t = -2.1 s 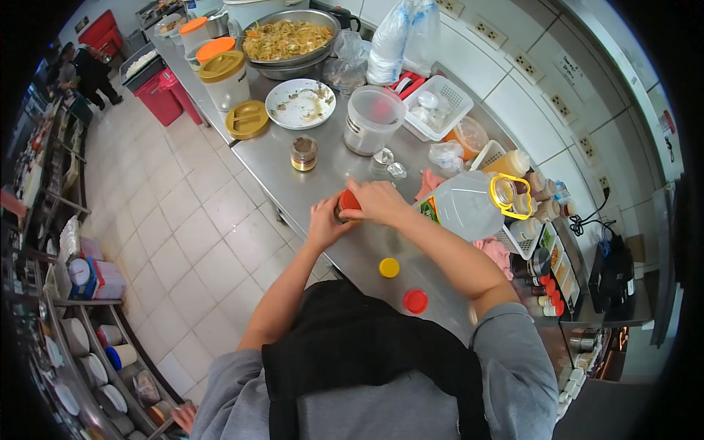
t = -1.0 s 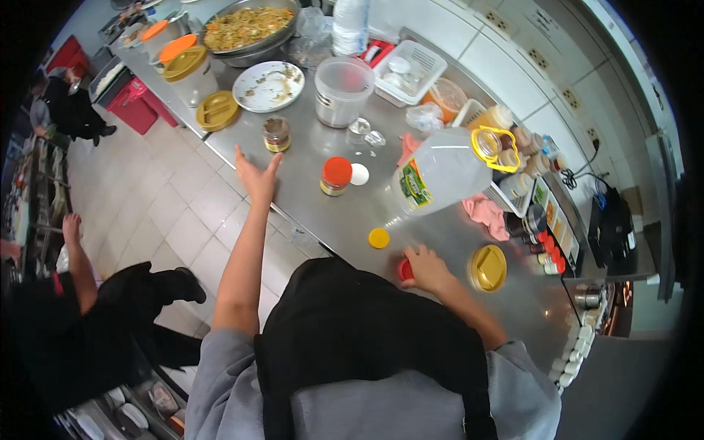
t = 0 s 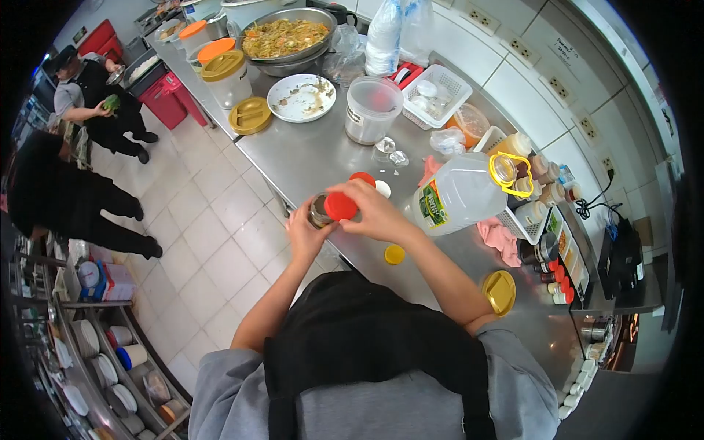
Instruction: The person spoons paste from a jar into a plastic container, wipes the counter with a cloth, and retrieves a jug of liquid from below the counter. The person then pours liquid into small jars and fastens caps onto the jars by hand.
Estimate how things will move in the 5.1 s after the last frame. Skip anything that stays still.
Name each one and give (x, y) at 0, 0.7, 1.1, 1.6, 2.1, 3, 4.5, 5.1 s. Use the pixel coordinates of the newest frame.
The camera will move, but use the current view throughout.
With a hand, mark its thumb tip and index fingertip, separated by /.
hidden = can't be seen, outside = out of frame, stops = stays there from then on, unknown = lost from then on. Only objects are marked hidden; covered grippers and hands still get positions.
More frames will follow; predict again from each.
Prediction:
small glass jar with yellow label and orange-red lid: (361, 181) (361, 181) (361, 181) (361, 181) (361, 181) (362, 190) (362, 182) (385, 172)
small glass paste jar with yellow label: (320, 212) (335, 229) (336, 228) (337, 225) (336, 225) (308, 172) (303, 191) (301, 214)
red screw-on jar lid: (341, 206) (340, 221) (342, 221) (341, 218) (340, 215) hidden (292, 170) (286, 194)
left hand: (336, 225)/(315, 199) (353, 240)/(335, 211) (351, 241)/(335, 212) (348, 243)/(340, 212) (351, 235)/(335, 210) (288, 160)/(305, 160) (285, 169)/(293, 166) (276, 199)/(304, 193)
right hand: (343, 220)/(335, 195) (330, 224)/(356, 218) (343, 240)/(340, 214) (333, 233)/(344, 209) (328, 224)/(344, 206) (349, 208)/(370, 174) (379, 147)/(360, 153) (404, 159)/(372, 158)

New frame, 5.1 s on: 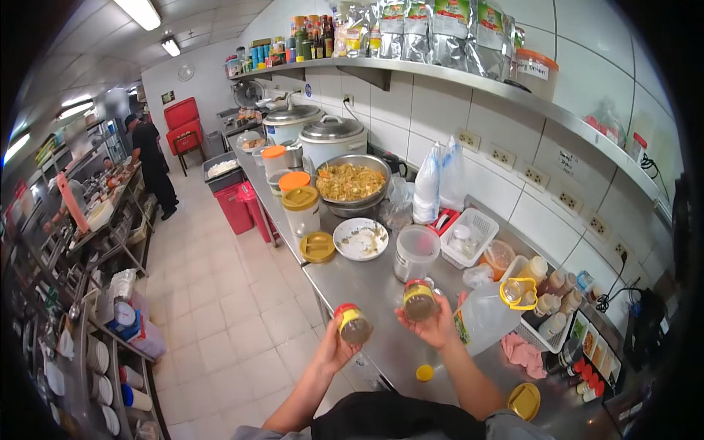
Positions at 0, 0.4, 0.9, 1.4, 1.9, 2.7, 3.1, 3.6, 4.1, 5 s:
small glass jar with yellow label and orange-red lid: (419, 301) (413, 312) (422, 331) (432, 350) (402, 329) (388, 337) (395, 323) (391, 311) (410, 305) (398, 303)
small glass paste jar with yellow label: (353, 327) (356, 328) (365, 335) (366, 344) (342, 323) (321, 308) (339, 298) (341, 297) (340, 292) (336, 312)
red screw-on jar lid: (345, 310) (349, 311) (361, 318) (366, 328) (343, 304) (323, 292) (341, 282) (345, 281) (343, 277) (342, 299)
left hand: (335, 314)/(357, 314) (339, 315)/(362, 318) (353, 319)/(369, 325) (352, 327)/(377, 335) (333, 304)/(353, 314) (314, 288)/(333, 299) (332, 282)/(349, 293) (336, 274)/(354, 285) (332, 278)/(349, 290) (332, 296)/(348, 311)
right hand: (433, 291)/(410, 292) (424, 297)/(405, 300) (432, 320)/(413, 324) (447, 340)/(425, 339) (421, 319)/(399, 318) (410, 329)/(391, 321) (411, 322)/(397, 316) (409, 301)/(395, 298) (430, 306)/(412, 295) (424, 305)/(405, 294)

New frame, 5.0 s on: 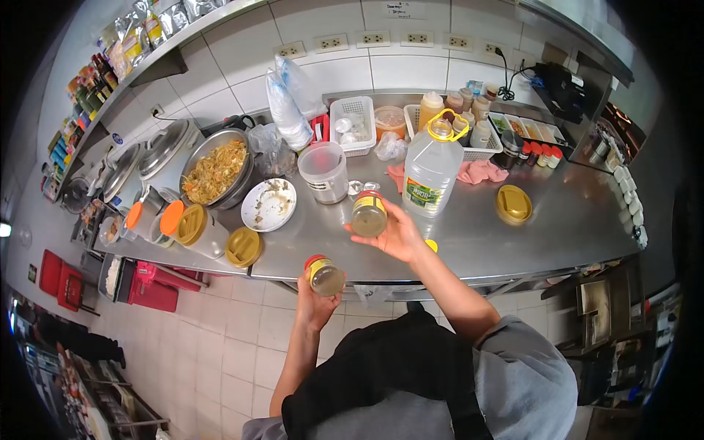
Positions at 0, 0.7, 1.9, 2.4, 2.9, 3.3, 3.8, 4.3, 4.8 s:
small glass jar with yellow label and orange-red lid: (368, 214) (375, 211) (383, 229) (394, 215) (395, 205) (389, 197) (384, 205) stops
small glass paste jar with yellow label: (323, 276) (325, 282) (339, 291) (335, 293) (341, 292) stops
red screw-on jar lid: (316, 261) (316, 266) (331, 274) stops
left hand: (306, 268)/(330, 265) (305, 275)/(329, 270) (314, 278)/(340, 276) (314, 282)/(338, 278) (322, 291)/(347, 286) (317, 288)/(342, 282) (315, 292)/(340, 285) (319, 290)/(345, 285) (321, 288)/(346, 282)
right hand: (389, 196)/(363, 204) (385, 188)/(370, 193) (390, 193)/(378, 199) (403, 192)/(394, 197) (406, 180)/(394, 187) (402, 179)/(381, 182) (393, 177)/(380, 180) (394, 190)/(382, 195) (394, 182)/(378, 189)

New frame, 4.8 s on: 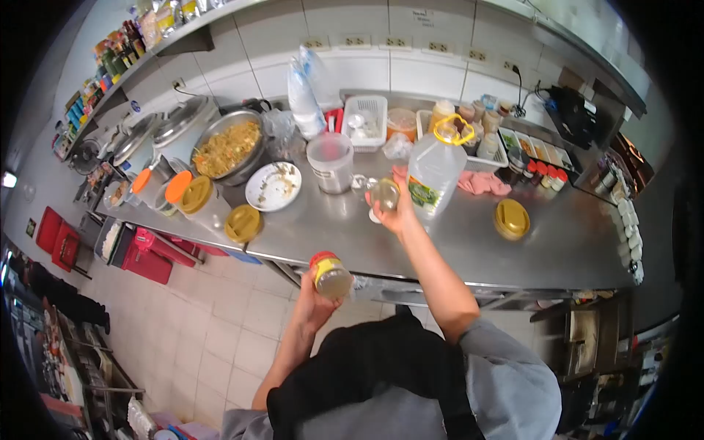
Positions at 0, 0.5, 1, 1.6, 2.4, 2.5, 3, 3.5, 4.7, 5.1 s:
small glass jar with yellow label and orange-red lid: (384, 195) (382, 190) (378, 190) (379, 191) (377, 223) (376, 218) (376, 205) (370, 206) (361, 219) (356, 216)
small glass paste jar with yellow label: (330, 276) (326, 274) (324, 277) (325, 275) (272, 228) (289, 227) (280, 223) (287, 226) (307, 236) (312, 235)
red screw-on jar lid: (322, 258) (320, 257) (318, 259) (319, 258) (259, 217) (276, 213) (273, 208) (279, 216) (303, 224) (310, 225)
left hand: (311, 266)/(336, 264) (307, 265)/(333, 264) (303, 267)/(330, 265) (305, 265)/(331, 264) (265, 226)/(262, 214) (268, 219)/(278, 208) (261, 217)/(283, 211) (296, 227)/(278, 214) (320, 238)/(303, 221) (325, 243)/(304, 220)
right hand: (396, 176)/(379, 181) (395, 174)/(374, 179) (390, 171)/(375, 174) (385, 173)/(387, 173) (386, 201)/(373, 207) (386, 197)/(373, 202) (387, 186)/(373, 191) (380, 193)/(366, 198) (363, 204)/(366, 206) (351, 228)/(361, 207)

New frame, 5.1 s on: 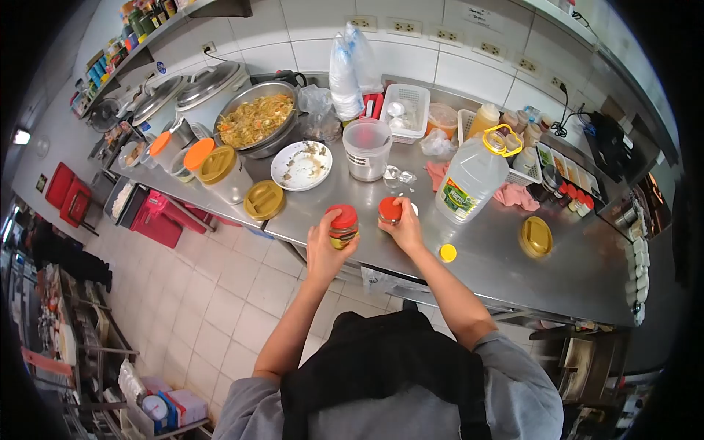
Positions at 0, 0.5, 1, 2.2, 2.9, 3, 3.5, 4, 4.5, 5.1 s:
small glass paste jar with yellow label: (343, 228) (354, 222) (351, 206) (339, 240) (340, 228) (346, 217) (347, 234) (357, 226) (347, 210) (358, 240)
red screw-on jar lid: (342, 217) (353, 207) (351, 186) (332, 222) (333, 209) (342, 199) (336, 215) (347, 206) (341, 190) (348, 219)
left hand: (355, 238)/(337, 211) (330, 228)/(307, 209) (300, 247)/(286, 231) (350, 261)/(321, 219) (310, 257)/(265, 231) (322, 266)/(277, 236) (358, 263)/(298, 206) (365, 259)/(297, 209) (358, 265)/(292, 212) (367, 266)/(308, 232)
right hand: (381, 223)/(395, 202) (347, 234)/(354, 198) (352, 198)/(348, 195) (334, 251)/(336, 202) (341, 204)/(328, 220) (351, 192)/(334, 205) (356, 201)/(329, 203) (370, 195)/(335, 201) (360, 189)/(335, 203) (370, 210)/(325, 222)

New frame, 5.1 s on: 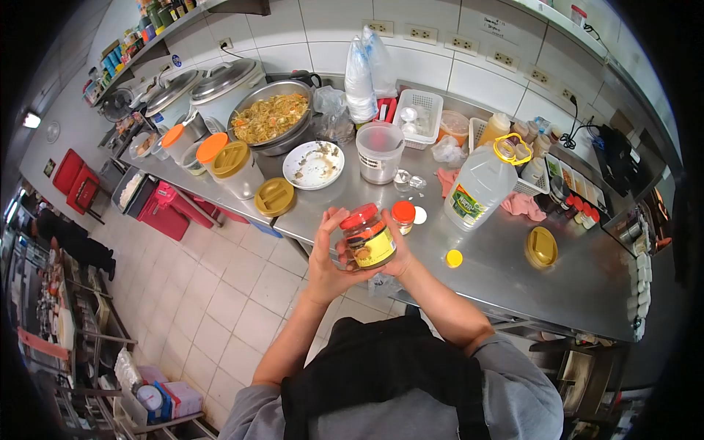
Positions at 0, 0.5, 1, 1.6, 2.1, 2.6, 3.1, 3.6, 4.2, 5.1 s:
small glass paste jar with yellow label: (368, 239) (341, 231) (286, 215) (317, 218) (364, 205) (342, 221) (352, 223) (365, 230) (301, 207) (347, 219)
red screw-on jar lid: (360, 218) (330, 219) (302, 211) (338, 213) (378, 196) (343, 202) (353, 203) (365, 210) (287, 200) (347, 211)
left hand: (376, 265)/(322, 226) (360, 254)/(305, 211) (260, 219)/(299, 209) (287, 221)/(337, 202) (313, 224)/(339, 231) (328, 228)/(331, 218) (332, 223)/(358, 225) (346, 216)/(367, 224) (302, 198)/(289, 197) (361, 226)/(336, 206)
right hand: (382, 210)/(337, 220) (330, 254)/(347, 195) (380, 224)/(380, 208) (334, 250)/(341, 186) (377, 187)/(363, 190) (365, 204)/(356, 193) (364, 204)/(359, 199) (370, 202)/(373, 210) (443, 201)/(442, 193) (390, 229)/(413, 194)

